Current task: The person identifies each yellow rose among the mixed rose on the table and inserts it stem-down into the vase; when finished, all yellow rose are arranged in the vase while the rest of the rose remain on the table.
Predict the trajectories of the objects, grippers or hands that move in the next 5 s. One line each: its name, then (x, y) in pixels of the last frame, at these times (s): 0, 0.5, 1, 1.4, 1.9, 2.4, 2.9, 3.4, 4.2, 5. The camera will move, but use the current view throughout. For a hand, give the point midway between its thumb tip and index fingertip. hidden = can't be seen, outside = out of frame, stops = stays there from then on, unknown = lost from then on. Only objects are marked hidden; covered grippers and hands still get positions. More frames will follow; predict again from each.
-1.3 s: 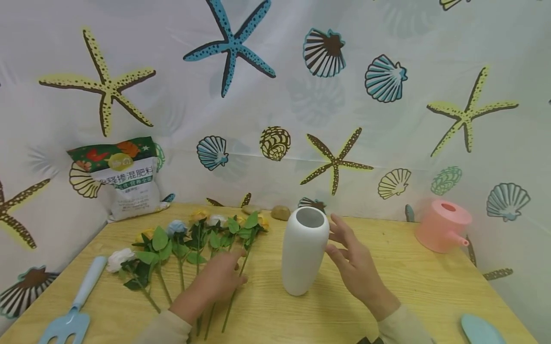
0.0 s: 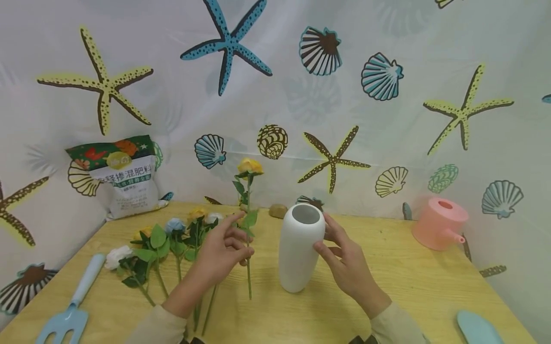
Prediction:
yellow rose: (249, 208) (227, 163) (239, 123) (273, 140) (280, 153) (273, 158) (296, 185) (308, 192) (322, 203) (323, 204)
left hand: (245, 226) (241, 190) (259, 160) (281, 175) (286, 181) (275, 171) (289, 196) (292, 207) (295, 209) (229, 230)

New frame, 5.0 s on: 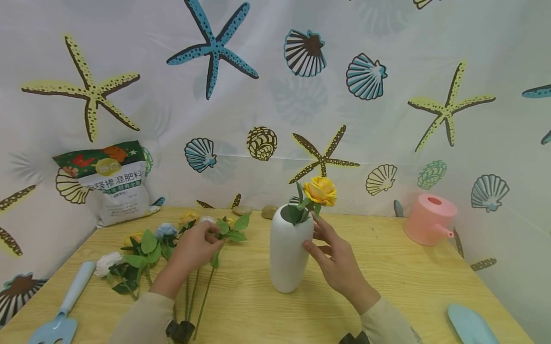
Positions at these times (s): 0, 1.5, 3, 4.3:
yellow rose: (220, 243) (230, 187) (274, 164) (283, 197)
left hand: (220, 233) (229, 198) (275, 177) (277, 201)

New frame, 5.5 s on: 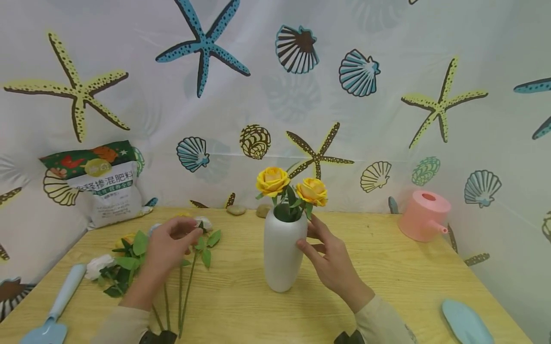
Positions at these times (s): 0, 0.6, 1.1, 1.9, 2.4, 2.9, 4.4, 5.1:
yellow rose: (182, 239) (182, 239) (182, 243) (180, 240) (196, 197) (211, 133) (273, 181) (274, 191)
left hand: (199, 223) (181, 245) (184, 252) (178, 246) (197, 204) (224, 158) (267, 188) (268, 209)

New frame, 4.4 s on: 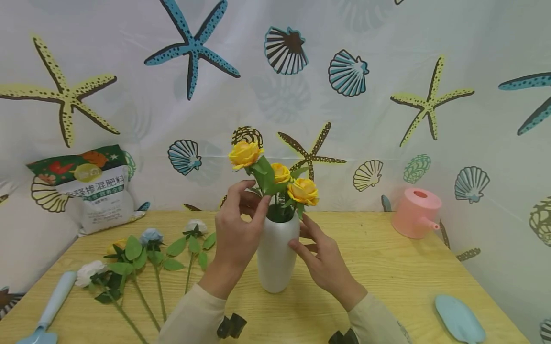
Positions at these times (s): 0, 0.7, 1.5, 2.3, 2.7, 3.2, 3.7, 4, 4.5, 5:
yellow rose: (129, 269) (129, 269) (129, 269) (129, 269) (128, 268) (126, 251) (178, 191) (226, 157) (240, 120) (264, 159)
left hand: (257, 189) (259, 210) (155, 223) (141, 265) (142, 269) (134, 245) (186, 194) (228, 170) (246, 147) (264, 176)

